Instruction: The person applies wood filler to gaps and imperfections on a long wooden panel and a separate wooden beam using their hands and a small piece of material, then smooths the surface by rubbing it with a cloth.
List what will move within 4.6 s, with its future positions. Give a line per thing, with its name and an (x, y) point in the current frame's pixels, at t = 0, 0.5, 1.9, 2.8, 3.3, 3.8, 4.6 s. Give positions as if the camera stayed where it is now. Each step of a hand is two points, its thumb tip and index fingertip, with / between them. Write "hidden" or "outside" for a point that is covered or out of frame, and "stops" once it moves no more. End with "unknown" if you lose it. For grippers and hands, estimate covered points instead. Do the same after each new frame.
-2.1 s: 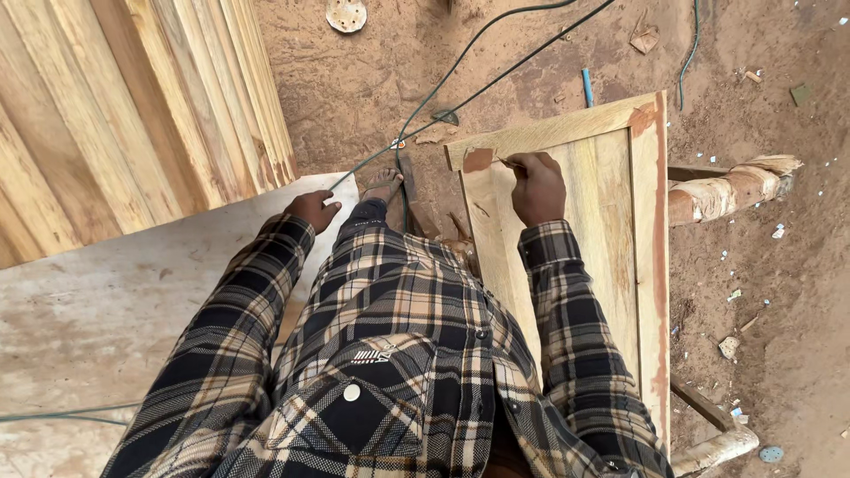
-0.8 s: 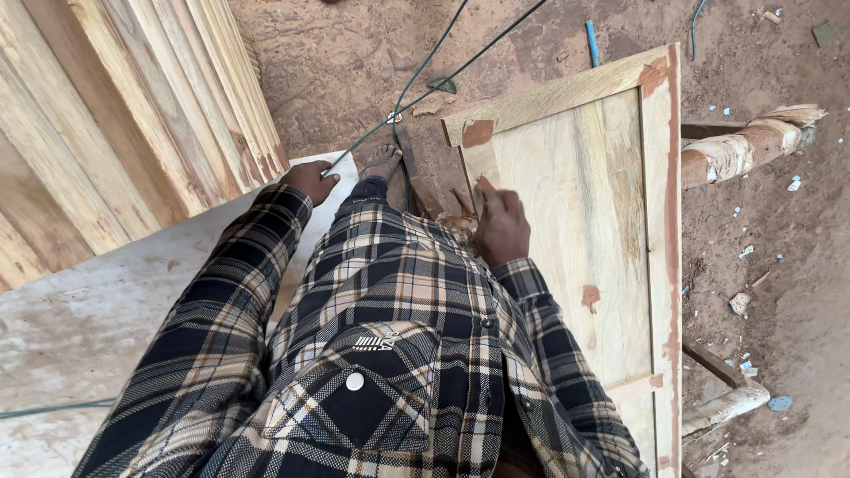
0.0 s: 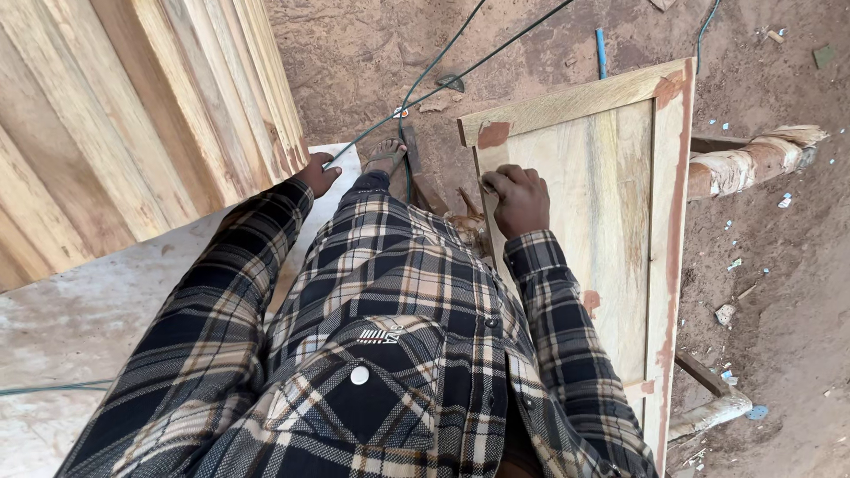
small metal putty scraper: (489, 185) (508, 224) (466, 325) (440, 293) (442, 224) (455, 185) (463, 188)
left hand: (342, 169)/(331, 157) (341, 183)/(331, 170) (342, 156)/(346, 122) (412, 69)/(416, 68) (410, 78)/(416, 74) (418, 80)/(423, 73) (421, 78)/(425, 72)
right hand: (501, 185)/(487, 180) (522, 227)/(505, 224) (466, 329)/(468, 322) (439, 298)/(441, 291) (442, 225)/(446, 218) (446, 194)/(459, 178) (457, 187)/(460, 187)

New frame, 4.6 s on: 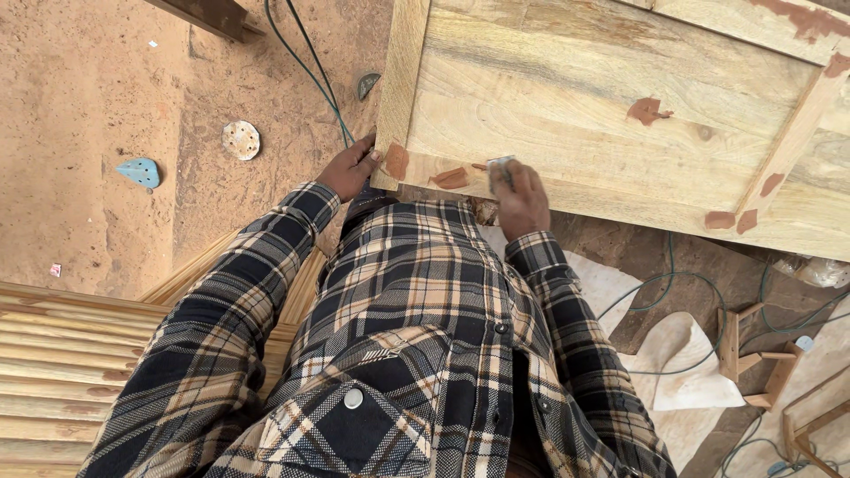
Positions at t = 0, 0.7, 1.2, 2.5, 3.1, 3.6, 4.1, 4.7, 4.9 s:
small metal putty scraper: (499, 170) (476, 174) (500, 175) (505, 135) (493, 117) (510, 126) (540, 136) (570, 148) (599, 142)
right hand: (495, 177)/(497, 171) (490, 176)/(474, 172) (501, 179)/(496, 176) (516, 139)/(509, 130) (495, 131)/(492, 116) (512, 139)/(509, 127) (546, 138)/(540, 135) (579, 166)/(570, 146) (602, 154)/(602, 141)

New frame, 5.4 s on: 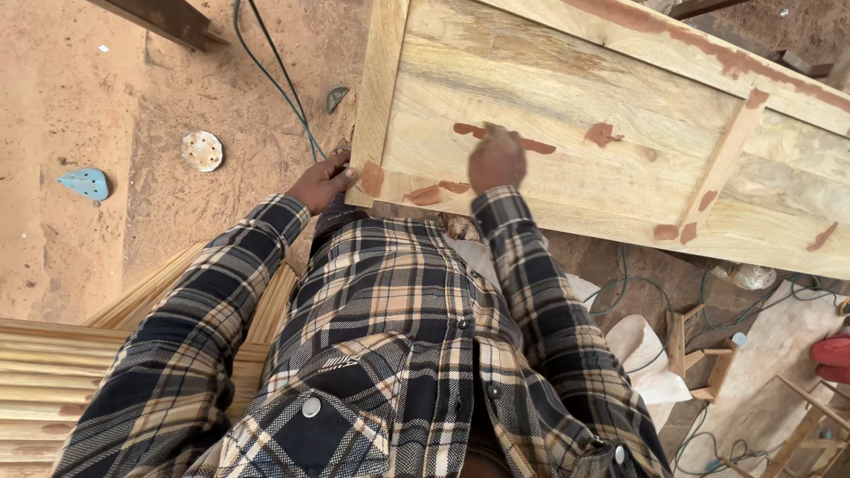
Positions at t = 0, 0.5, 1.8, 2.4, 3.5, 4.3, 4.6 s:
small metal putty scraper: (489, 130) (487, 142) (488, 161) (514, 207) (604, 35) (602, 42) (582, 50)
left hand: (353, 169)/(349, 152) (355, 169)/(350, 151) (358, 168)/(357, 150) (359, 178)/(359, 154) (382, 76)/(377, 64) (383, 68)/(374, 60) (384, 67)/(376, 60)
right hand: (489, 133)/(488, 131) (480, 137)/(481, 145) (488, 167)/(486, 161) (514, 208)/(512, 203) (608, 41)/(605, 28) (608, 51)/(602, 37) (582, 59)/(576, 51)

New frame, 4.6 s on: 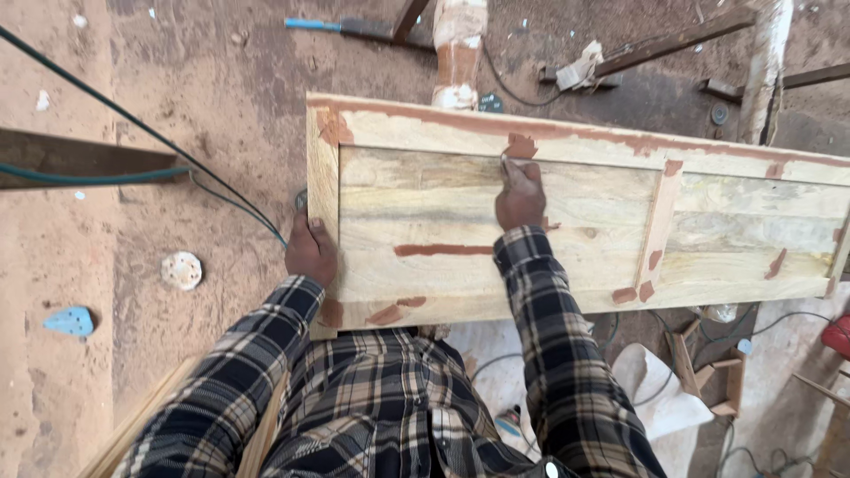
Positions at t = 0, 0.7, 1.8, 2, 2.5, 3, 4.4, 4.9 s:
small metal putty scraper: (511, 163) (513, 146) (524, 159) (528, 166) (489, 238) (464, 303) (557, 417) (600, 400)
left hand: (316, 219)/(311, 206) (319, 221)/(313, 207) (318, 223)/(314, 209) (316, 221)/(313, 210) (322, 210)/(315, 198) (324, 194)/(318, 181) (525, 302)/(550, 277) (519, 300)/(541, 273)
right hand: (512, 172)/(506, 164) (512, 153)/(509, 150) (519, 170)/(515, 162) (529, 165)/(528, 167) (493, 240)/(485, 246) (467, 301)/(457, 303) (560, 420)/(555, 413) (605, 399)/(598, 393)

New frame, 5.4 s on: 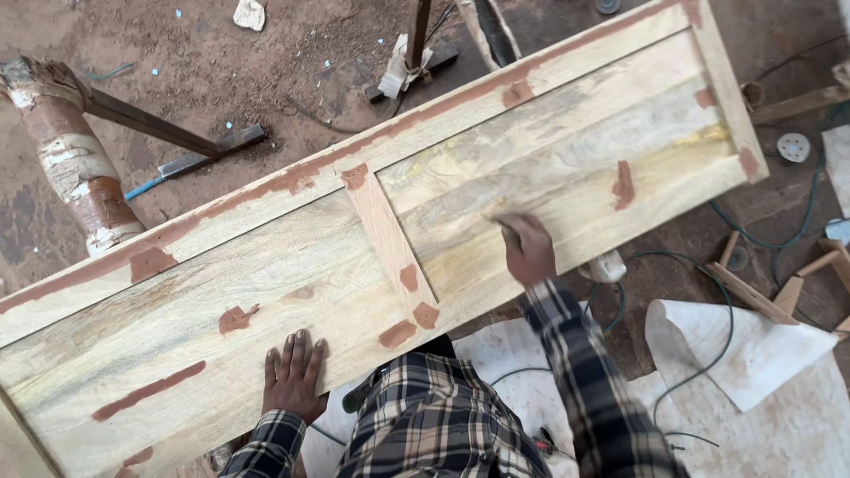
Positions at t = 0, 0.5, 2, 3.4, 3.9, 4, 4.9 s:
small metal putty scraper: (498, 222) (474, 175) (456, 190) (442, 179) (453, 198) (452, 186) (542, 253)
left hand: (331, 387)/(318, 339) (335, 393)/(321, 347) (344, 395)/(336, 346) (353, 397)/(349, 348) (352, 396)/(348, 347) (354, 396)/(348, 347) (352, 370)/(338, 313)
right hand: (504, 226)/(497, 217) (482, 177)/(474, 170) (462, 199)/(454, 195) (446, 176)/(437, 174) (460, 193)/(453, 195) (455, 185)/(451, 186) (545, 257)/(538, 252)

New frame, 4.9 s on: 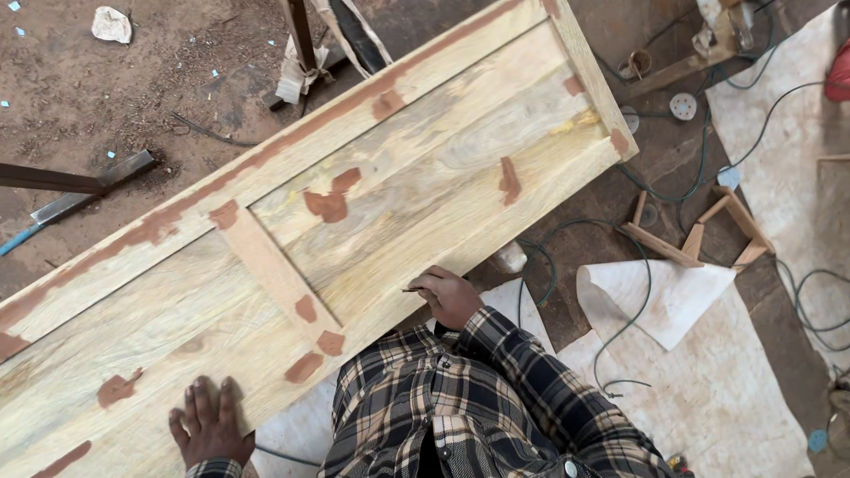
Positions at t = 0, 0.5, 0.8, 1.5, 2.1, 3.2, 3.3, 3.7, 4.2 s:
small metal putty scraper: (416, 288) (553, 238) (584, 211) (551, 167) (545, 172) (538, 156) (533, 159) (524, 159) (546, 145)
left hand: (252, 437)/(225, 381) (324, 389)/(250, 377) (345, 396)/(279, 399) (467, 267)/(452, 277) (435, 136)/(392, 100) (446, 81)/(430, 65) (453, 79)/(436, 58) (443, 87)/(423, 59) (455, 96)/(431, 79)
right hand: (420, 292)/(412, 288) (557, 241)/(550, 235) (587, 214)/(581, 209) (551, 172)/(545, 158) (547, 179)/(539, 160) (508, 155)/(503, 174) (519, 161)/(509, 168) (529, 167)/(514, 153) (552, 153)/(540, 136)

